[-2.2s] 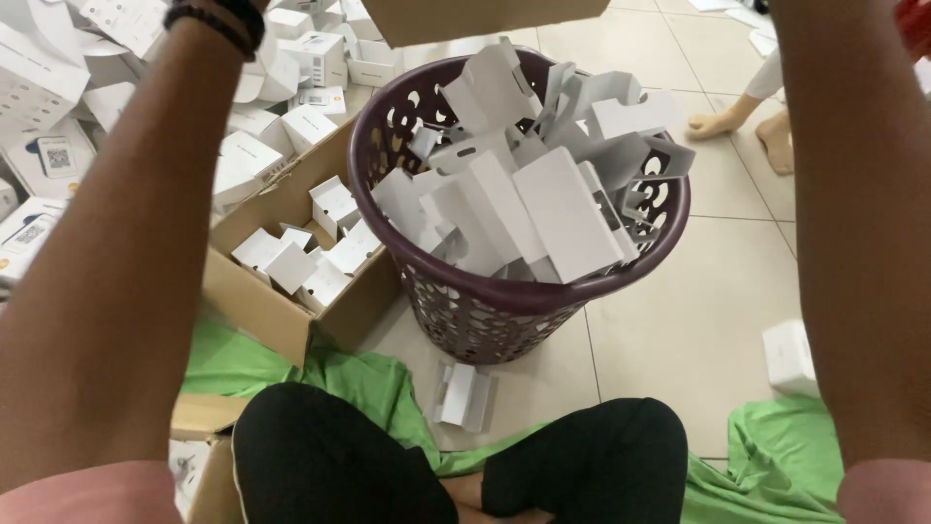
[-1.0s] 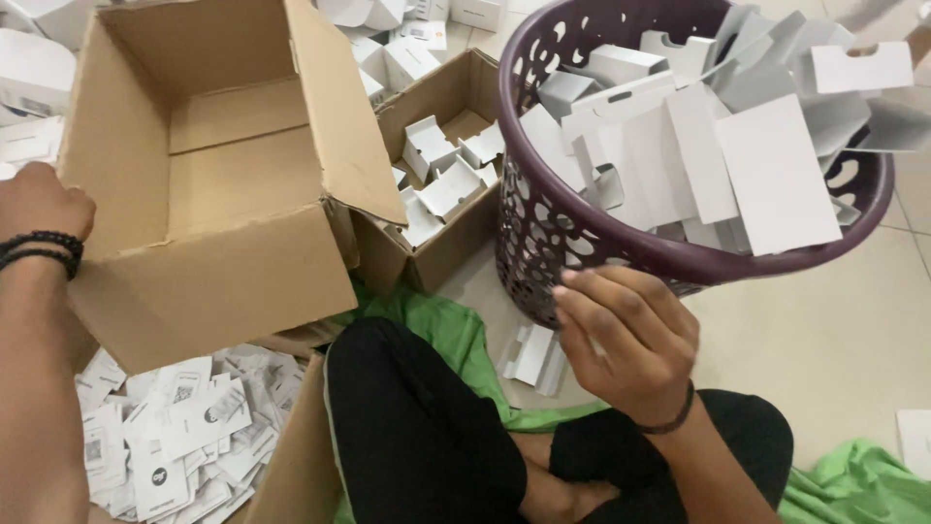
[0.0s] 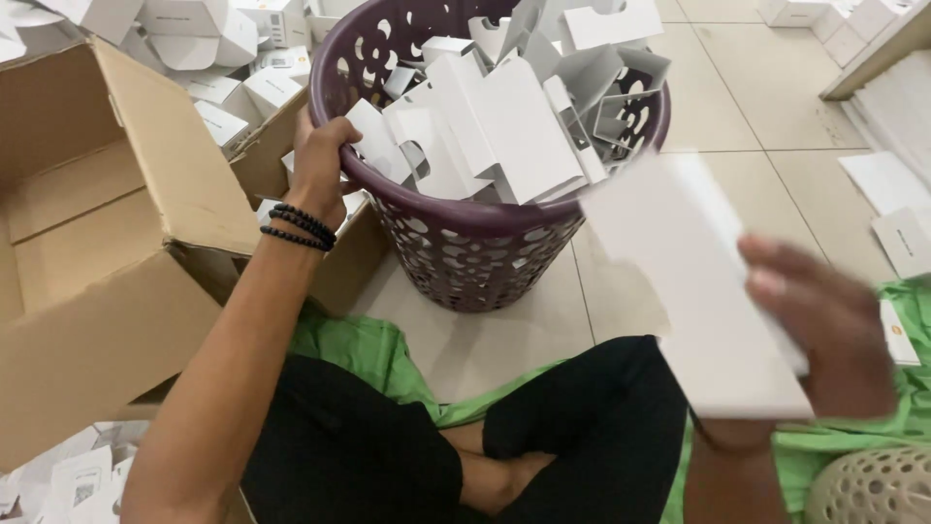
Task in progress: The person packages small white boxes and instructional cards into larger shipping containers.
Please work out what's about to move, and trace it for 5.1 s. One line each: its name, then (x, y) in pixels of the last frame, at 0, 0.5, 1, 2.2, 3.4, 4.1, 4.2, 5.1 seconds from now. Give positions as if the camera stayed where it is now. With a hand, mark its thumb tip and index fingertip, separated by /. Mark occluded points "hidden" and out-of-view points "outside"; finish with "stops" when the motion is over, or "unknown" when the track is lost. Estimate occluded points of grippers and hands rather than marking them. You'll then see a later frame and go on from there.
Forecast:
large brown carton with side flap: (95, 240) (95, 240) (95, 240) (95, 240) (95, 240) (38, 266) (38, 271) (180, 222)
smaller brown carton: (298, 204) (298, 204) (298, 204) (298, 204) (354, 193) (380, 226) (380, 227) (433, 218)
purple plastic basket: (484, 153) (603, 167) (803, 184) (821, 330) stops
white product box with QR code: (898, 335) (898, 335) (887, 344) (620, 269) (521, 300) (446, 283) stops
left hand: (356, 135)/(335, 100) (512, 134)/(477, 105) (787, 106)/(710, 78) (870, 362)/(879, 326) (381, 255)/(373, 248) (241, 261)/(183, 213) (216, 274)/(155, 237) (252, 284)/(233, 258)
right hand: (682, 310)/(726, 258) (727, 253)/(769, 215) (833, 353)/(893, 334) (596, 313)/(573, 279) (526, 339)/(529, 312) (481, 291)/(494, 270) (460, 278)/(478, 253) (525, 276)/(526, 265)

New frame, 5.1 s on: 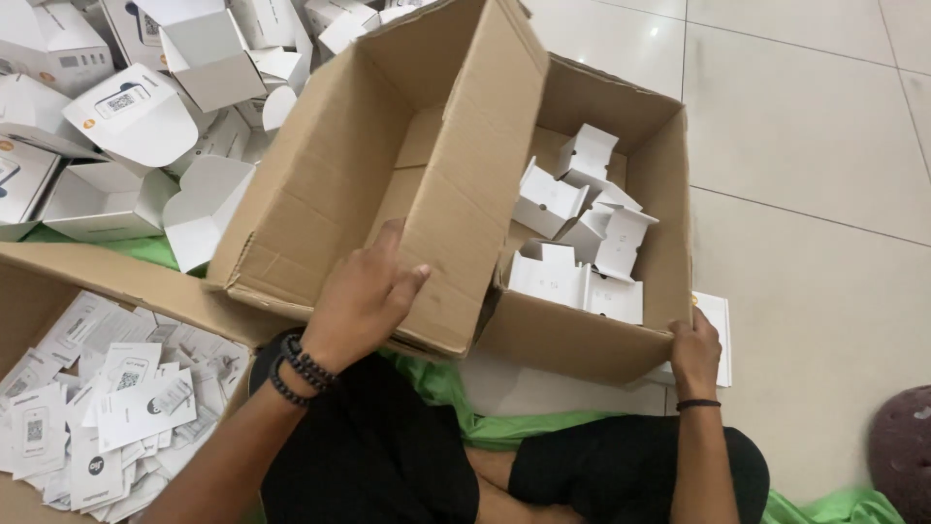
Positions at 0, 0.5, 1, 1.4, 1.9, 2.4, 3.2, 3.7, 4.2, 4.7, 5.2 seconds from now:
large brown carton with side flap: (386, 182) (368, 178) (354, 172) (329, 183) (370, 215) stops
smaller brown carton: (589, 226) (606, 237) (562, 225) (548, 214) (620, 268) stops
white product box with QR code: (710, 338) (710, 338) (710, 338) (710, 338) (808, 400) outside outside outside outside outside (695, 506)
white cardboard insert with holes: hidden hidden hidden hidden hidden hidden hidden hidden hidden (632, 412) (596, 408)
left hand: (423, 264)/(406, 228) (419, 250)/(405, 227) (404, 246)/(395, 210) (402, 233)/(387, 225) (581, 348)/(591, 313) (621, 419)/(605, 386) (602, 397)/(599, 365) (579, 382)/(581, 376) (584, 457)/(574, 451) (615, 467)/(630, 431) (602, 478)/(600, 472)
right hand: (676, 320)/(677, 306) (693, 334)/(693, 318) (608, 330)/(616, 300) (591, 303)/(599, 275) (687, 366)/(736, 329) (768, 426)/(746, 380) (738, 479)/(736, 404) outside/(747, 513) (721, 491)/(711, 468) (783, 435)/(768, 407) (614, 457)/(612, 406)

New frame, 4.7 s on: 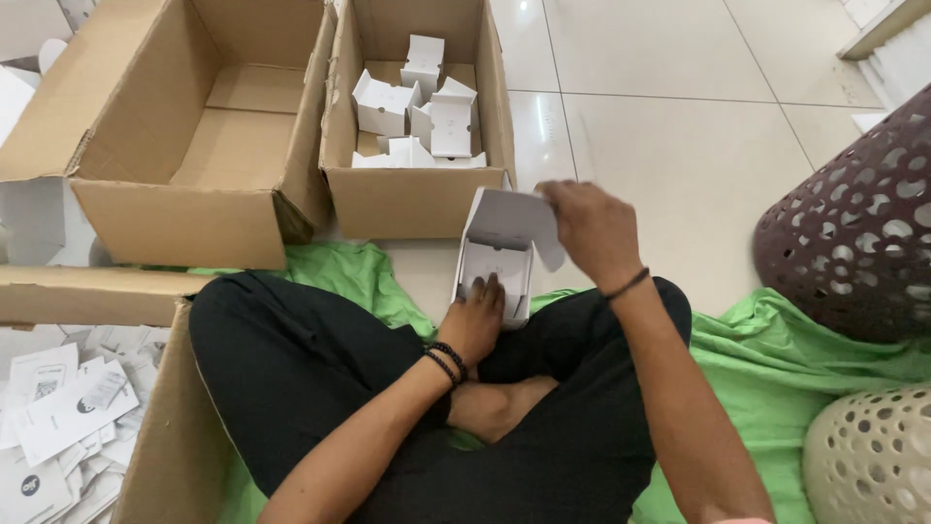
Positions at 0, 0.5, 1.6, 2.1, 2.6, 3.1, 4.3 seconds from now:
white product box with QR code: (498, 265) (471, 243) (491, 268) (481, 257) (484, 258) (449, 191) (449, 191)
white cardboard insert with holes: (495, 269) (468, 277) (400, 66) (353, 92) (353, 92) (344, 76) hidden
white slotted cardboard insert: hidden hidden (489, 277) (477, 273) (492, 261) (482, 256) (228, 51)
left hand: (493, 319)/(497, 286) (482, 330)/(482, 328) (491, 326)/(500, 318) (462, 288)/(469, 280) (444, 255)/(445, 245) (355, 128)/(357, 123) (364, 192)/(353, 182)
right hand: (557, 204)/(541, 186) (485, 306)/(470, 262) (409, 114)/(453, 46) (483, 259)/(475, 245) (512, 247)/(509, 220) (493, 230)/(499, 200) (243, 54)/outside

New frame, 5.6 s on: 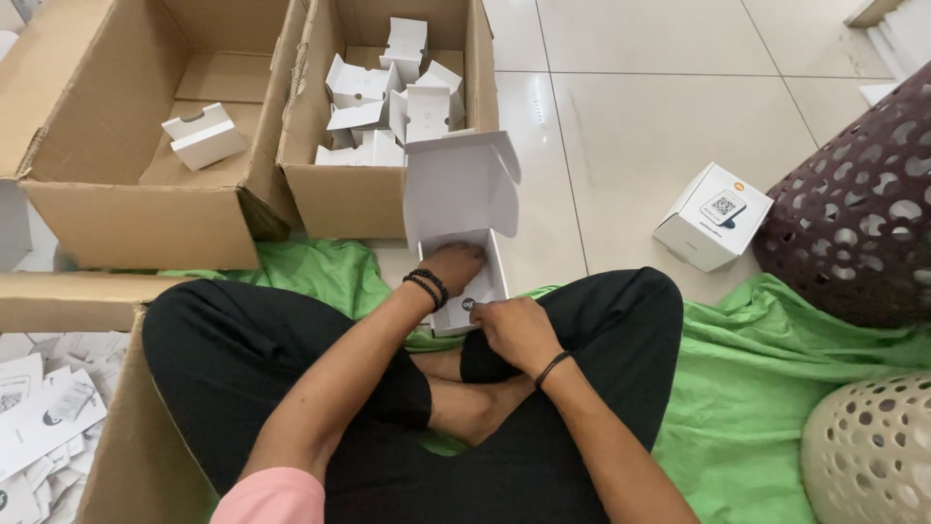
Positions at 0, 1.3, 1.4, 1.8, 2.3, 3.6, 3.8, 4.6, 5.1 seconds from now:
white product box with QR code: (460, 255) (479, 228) (479, 228) (479, 228) (479, 228) (479, 228) (479, 228) (466, 243) (471, 262)
white instruction cards: (463, 303) (444, 267) (448, 278) (482, 265) (425, 259) outside outside hidden hidden
tiny white packet: hidden hidden hidden hidden (344, 273) (20, 426) (14, 422) hidden hidden
left hand: (465, 273)/(479, 265) (437, 264)/(431, 235) (437, 269)/(435, 248) (431, 260)/(437, 250) (323, 282)/(318, 274) outside outside (420, 224)/(402, 195) (389, 281)/(404, 257)
right hand: (485, 318)/(477, 319) (475, 279)/(490, 264) (472, 275)/(487, 250) (499, 272)/(499, 259) (441, 273)/(447, 256) (29, 301)/(23, 316) (6, 360)/(6, 343) (511, 194)/(519, 166) (524, 269)/(516, 233)

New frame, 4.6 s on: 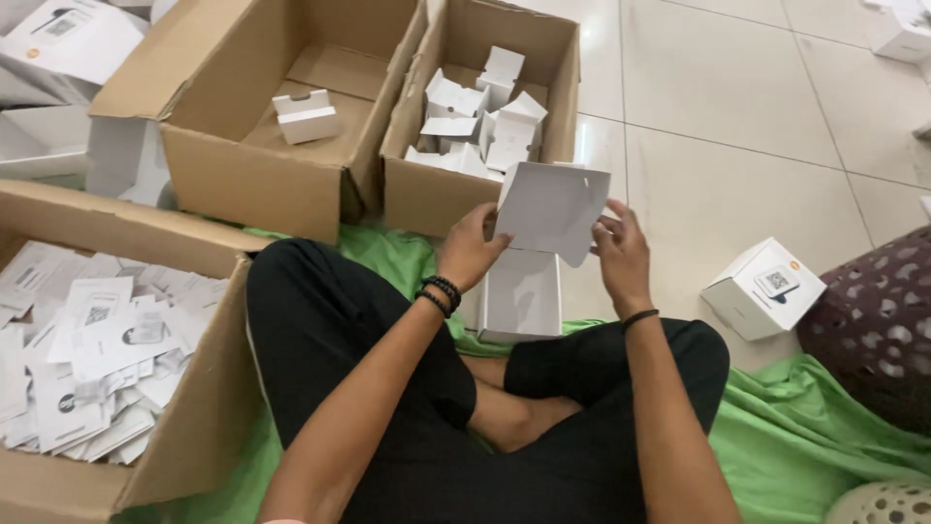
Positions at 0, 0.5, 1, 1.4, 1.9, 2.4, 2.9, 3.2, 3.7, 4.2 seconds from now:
smaller brown carton: (480, 116) (480, 116) (480, 116) (480, 116) (480, 116) (480, 116) (480, 116) (480, 116) (456, 120) (440, 115)
white product box with QR code: (531, 262) (528, 281) (527, 287) (537, 287) (498, 273) hidden hidden hidden hidden hidden
white product box with QR code: (764, 288) (764, 288) (764, 288) (764, 288) (764, 288) (764, 288) (764, 288) (753, 273) (668, 253) (577, 277)
left hand: (511, 236)/(497, 206) (460, 283)/(477, 263) (477, 250)/(487, 257) (487, 251)/(501, 262) (466, 259)/(483, 251) outside (559, 257)/(563, 255) (592, 286)/(592, 267) (544, 220)/(512, 182) (520, 209)/(491, 168)
right hand: (601, 225)/(611, 200) (594, 297)/(594, 261) (607, 300)/(591, 276) (609, 274)/(587, 262) (606, 275)/(578, 257) (593, 275)/(569, 272) (708, 291)/(706, 282) (750, 297)/(774, 287) (656, 291)/(670, 261) (580, 330)/(584, 293)

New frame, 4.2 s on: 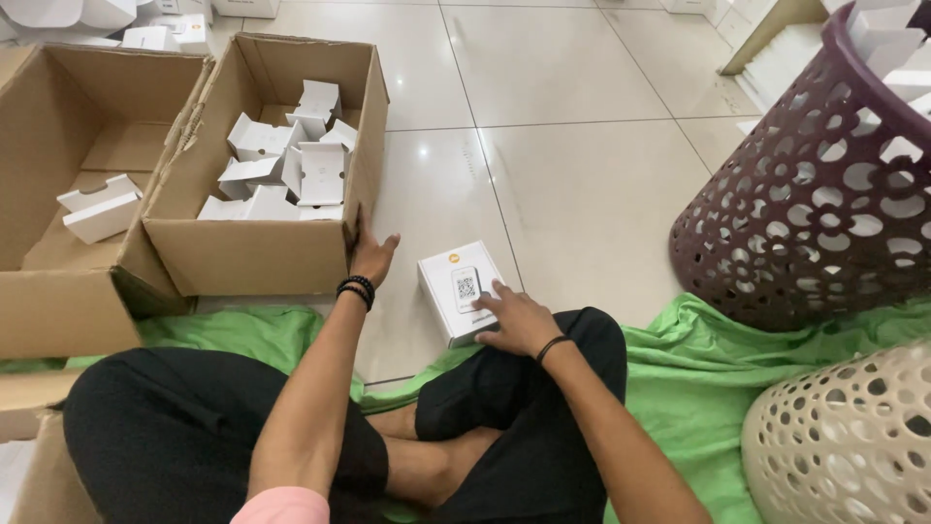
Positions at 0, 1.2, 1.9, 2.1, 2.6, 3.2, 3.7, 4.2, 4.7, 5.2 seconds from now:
smaller brown carton: (269, 167) (289, 166) stops
white product box with QR code: (464, 291) (433, 306) (428, 305) (431, 287) (427, 287) (437, 285) (453, 286) (446, 268) (450, 291) (406, 283)
white cardboard insert with holes: hidden hidden hidden (448, 284) (448, 284) (461, 217) (389, 94) (321, 173) stops
white slotted cardboard insert: hidden hidden hidden (447, 309) (447, 309) (447, 309) (447, 309) (465, 298) (261, 96) (85, 146)
left hand: (398, 236)/(358, 203) (412, 287)/(407, 274) (402, 284)/(414, 284) (409, 287)/(415, 289) (413, 296)/(407, 286) (425, 304)/(417, 284) (434, 322)/(421, 290) (443, 328)/(423, 299) (423, 341)/(408, 312) (411, 330)/(403, 310)
right hand: (481, 342)/(477, 304) (461, 360)/(443, 295) (481, 304)/(475, 293) (479, 232)/(482, 221) (439, 226)/(437, 193) (441, 243)/(471, 198) (350, 143)/(396, 87) (447, 331)/(449, 319) (175, 179)/(154, 150) (351, 282)/(346, 268)

